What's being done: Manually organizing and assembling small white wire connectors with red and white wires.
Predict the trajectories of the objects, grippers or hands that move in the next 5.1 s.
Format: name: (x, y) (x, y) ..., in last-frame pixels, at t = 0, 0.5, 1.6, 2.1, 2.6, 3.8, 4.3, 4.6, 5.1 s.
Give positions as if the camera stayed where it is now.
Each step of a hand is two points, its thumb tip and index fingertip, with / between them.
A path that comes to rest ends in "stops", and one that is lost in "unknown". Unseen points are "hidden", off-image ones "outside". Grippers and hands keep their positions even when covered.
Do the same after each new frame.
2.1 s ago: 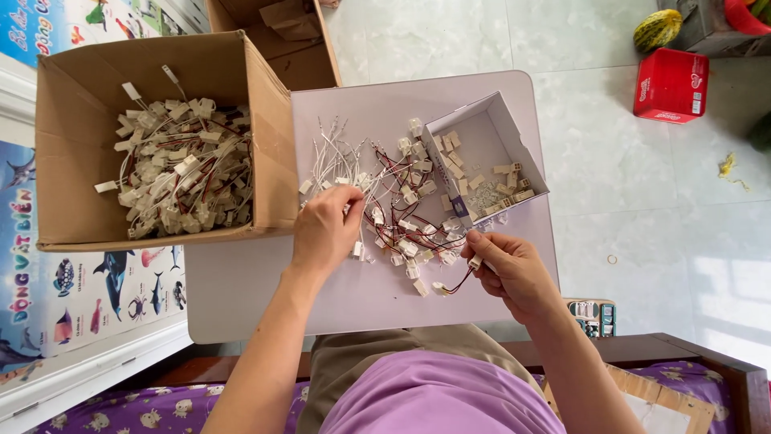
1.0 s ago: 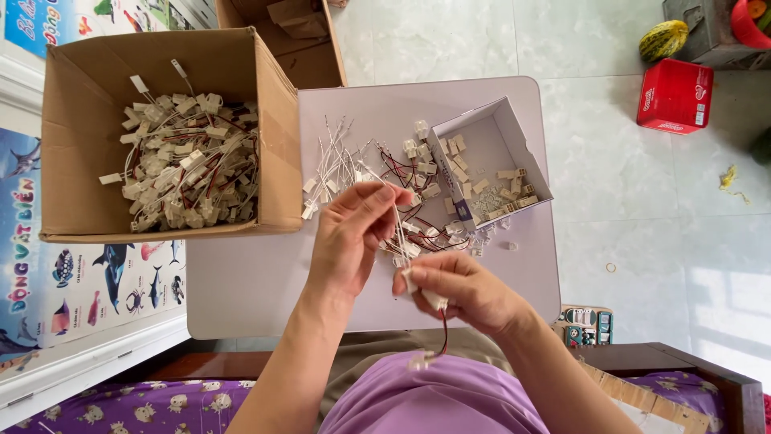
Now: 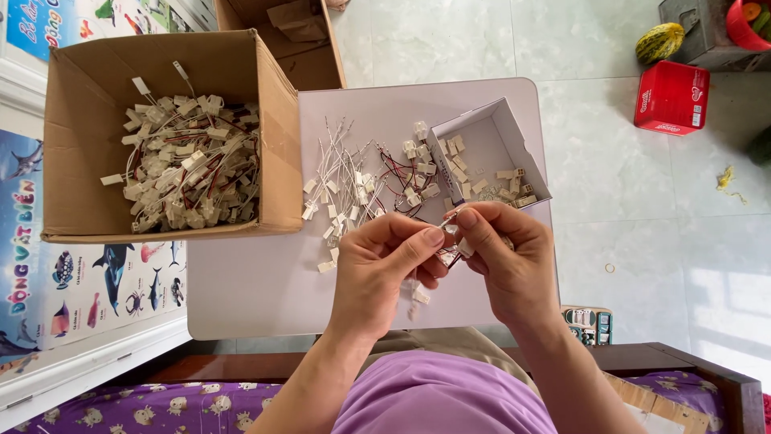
white connector with red and black wires: (451, 260) (448, 273) (451, 260) (458, 246) (447, 245) (493, 256) (518, 293) (489, 281) (472, 285)
white wire lead with plug: (428, 247) (426, 244) (411, 286) (420, 275) (431, 234) (469, 238) (492, 311) (474, 294) (456, 283)
left hand: (427, 232)/(434, 234) (424, 232)/(432, 234) (432, 250)/(429, 260) (447, 258)/(439, 264) (441, 248)/(443, 254) (478, 253)/(481, 261) (474, 250)/(477, 246) (495, 248)/(495, 241) (472, 271)/(478, 257)
right hand: (467, 215)/(450, 219) (466, 223)/(452, 228) (487, 215)/(465, 233) (480, 211)/(464, 221) (464, 225)/(455, 225) (521, 240)/(504, 248) (539, 263)/(526, 282) (508, 251)/(493, 253) (482, 257)/(471, 266)

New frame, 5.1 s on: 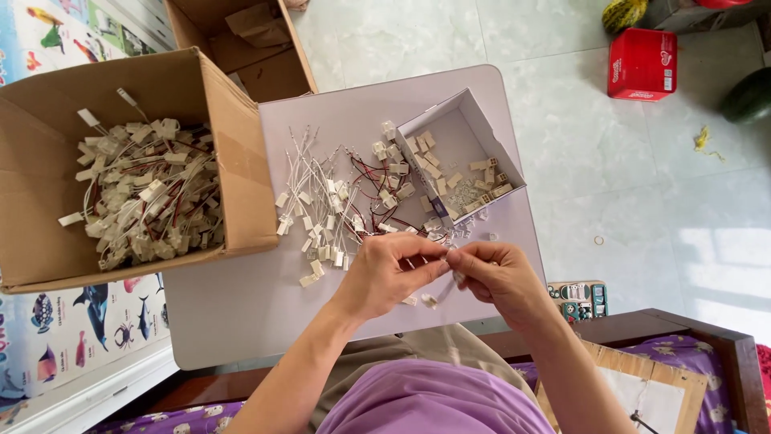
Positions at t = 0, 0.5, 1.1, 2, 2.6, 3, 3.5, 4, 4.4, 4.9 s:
white connector with red and black wires: (448, 285) (429, 264) (193, 162) hidden hidden hidden hidden hidden hidden hidden
white wire lead with plug: (432, 285) (414, 274) (179, 167) hidden hidden hidden hidden hidden hidden hidden
red and black wire lead with plug: hidden hidden hidden (405, 265) (409, 249) (410, 298) (413, 285) (395, 296) (402, 301) (399, 303)
small white connector housing: hidden hidden hidden hidden hidden hidden (467, 270) (431, 267) (438, 273) (442, 277)
left hand: (445, 271)/(449, 256) (439, 266)/(438, 250) (188, 178)/(179, 179) (408, 242)/(417, 247) (416, 246)/(425, 244) (436, 270)/(454, 281) (416, 264)/(427, 275) (409, 283)/(414, 297) (413, 296)/(411, 312) (412, 302)/(409, 318)
right hand: (457, 254)/(448, 263) (453, 233)/(462, 249) (477, 210)/(466, 227) (406, 272)/(402, 285) (446, 232)/(432, 236) (447, 246)/(439, 254) (454, 236)/(436, 238) (449, 261)/(432, 249) (453, 266)/(436, 257) (455, 255)/(442, 275)

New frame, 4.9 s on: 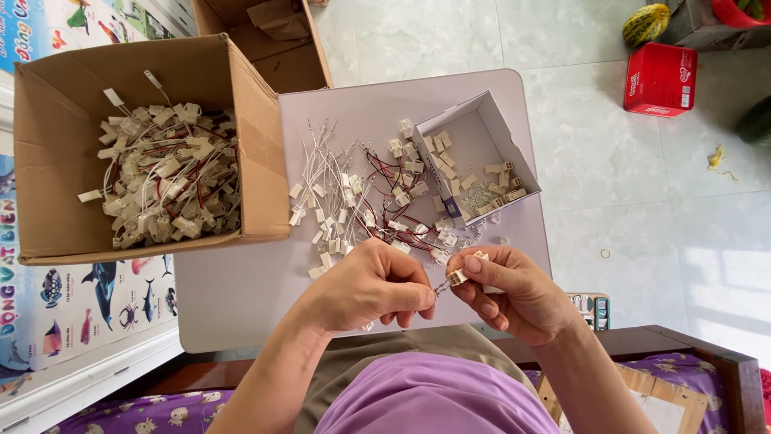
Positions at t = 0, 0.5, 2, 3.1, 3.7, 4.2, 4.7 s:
red and black wire lead with plug: (416, 298) (407, 298) (489, 291) (467, 273) (456, 261) (437, 277) (440, 309)
small white connector housing: (458, 276) (439, 277) (517, 286) (484, 268) (481, 253) (471, 272) (451, 290)
small white connector housing: (479, 257) (471, 263) (541, 277) (506, 255) (520, 245) (501, 257) (461, 270)
left hand: (430, 298)/(425, 313) (427, 281)/(425, 300) (476, 235)/(471, 237) (480, 259)/(480, 245) (472, 261)/(473, 244) (438, 261)/(446, 253) (413, 269)/(413, 264)
right hand: (473, 255)/(458, 274) (453, 265)/(436, 273) (523, 275)/(512, 282) (494, 253)/(484, 262) (502, 239)/(502, 249) (486, 254)/(482, 264) (443, 267)/(432, 269)

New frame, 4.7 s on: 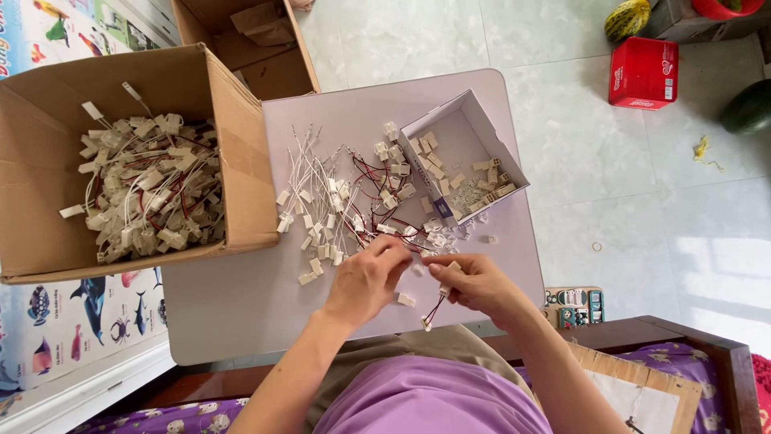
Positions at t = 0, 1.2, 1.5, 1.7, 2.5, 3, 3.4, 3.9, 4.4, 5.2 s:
red and black wire lead with plug: (435, 307) (448, 285) (451, 279) (451, 277) (451, 269) (450, 255) (445, 262) (438, 259) stops
small white connector housing: (446, 288) (469, 265) (469, 264) (467, 261) (470, 253) (471, 247) (462, 257) (448, 261) stops
small white connector housing: (454, 268) (494, 236) (499, 240) (498, 239) (505, 250) (512, 236) (504, 247) (490, 255) (484, 262) (485, 264)
white wire lead with plug: (404, 283) (400, 306) (415, 296) (418, 288) (416, 283) (403, 308) hidden hidden hidden (422, 278)
left hand: (407, 268)/(407, 264) (423, 260)/(427, 263) (433, 261)/(438, 272) (436, 268)/(434, 278) (419, 247)/(423, 253) (424, 264)/(420, 274) (435, 279)/(424, 290) (439, 275)/(440, 280) (432, 272)/(427, 281) (440, 271)/(424, 283)
right hand: (437, 266)/(426, 268) (458, 234)/(439, 229) (462, 229)/(453, 231) (462, 228)/(450, 233) (470, 233)/(461, 227) (484, 221)/(465, 232) (470, 229)/(457, 240) (453, 240)/(443, 244) (447, 246)/(439, 247) (448, 244)/(438, 243)

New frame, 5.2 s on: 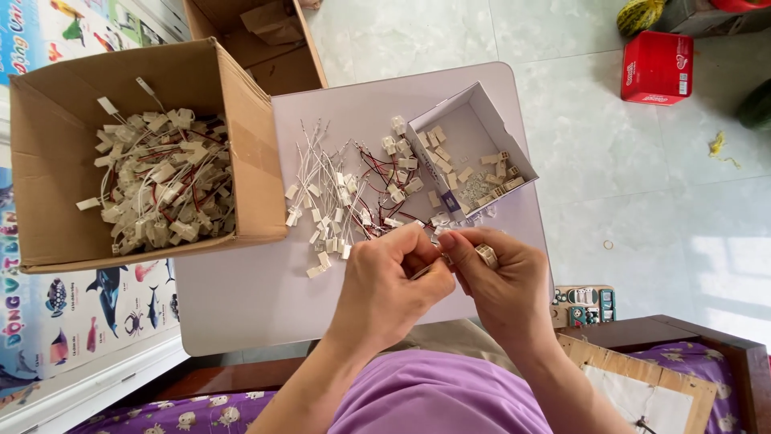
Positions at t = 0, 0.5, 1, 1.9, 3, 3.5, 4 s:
red and black wire lead with plug: (437, 257) (440, 253) (505, 275) (450, 272) (438, 245) (392, 256) hidden
small white connector housing: (447, 258) (447, 253) (525, 263) (472, 257) (459, 237) (411, 248) hidden
small white connector housing: (485, 256) (485, 247) (549, 248) (492, 239) hidden hidden hidden
white wire lead with plug: (422, 270) (420, 264) (501, 290) (446, 290) hidden (374, 290) hidden
left hand: (439, 263)/(423, 275) (443, 257)/(431, 268) (454, 253)/(450, 247) (454, 239)/(452, 225) (451, 247)/(450, 230) (398, 248)/(401, 233) (375, 144)/(382, 148)
right hand: (448, 236)/(438, 236) (453, 230)/(442, 235) (524, 237)/(516, 260) (470, 231)/(460, 245) (476, 231)/(470, 231) (433, 237)/(426, 244) (470, 190)/(461, 207)

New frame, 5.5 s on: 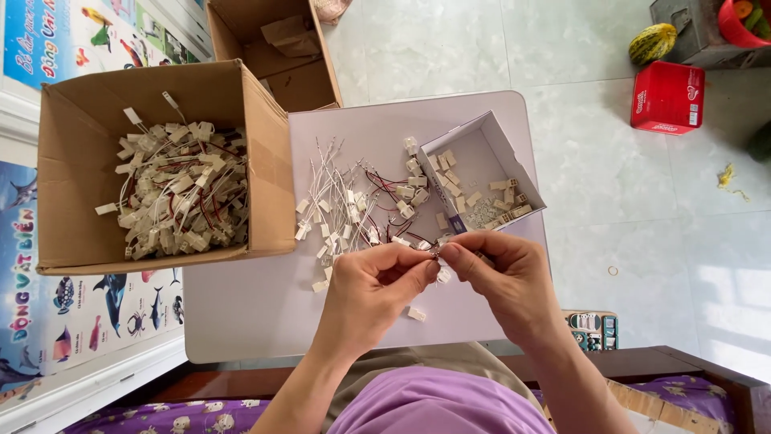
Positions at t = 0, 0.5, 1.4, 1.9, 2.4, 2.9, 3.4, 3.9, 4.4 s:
small white connector housing: hidden hidden (458, 255) (464, 259) (455, 263) (457, 263) (506, 286) (534, 287) (491, 266)
red and black wire lead with plug: (431, 254) (435, 278) (407, 317) (416, 323) (411, 321) (436, 277) (490, 292) (506, 302) (475, 295)
left hand: (433, 267)/(436, 264) (436, 264)/(442, 262) (436, 283)/(431, 289) (439, 283)/(437, 291) (439, 276)/(437, 288) (445, 272)/(448, 283) (497, 282)/(493, 292) (505, 252)/(503, 251) (484, 259)/(483, 253)
right hand: (452, 251)/(444, 249) (462, 250)/(457, 252) (475, 261)/(449, 238) (478, 241)/(466, 243) (465, 248)/(469, 248) (473, 252)/(472, 253) (520, 279)/(518, 279) (543, 274)/(533, 272) (495, 257)/(481, 261)

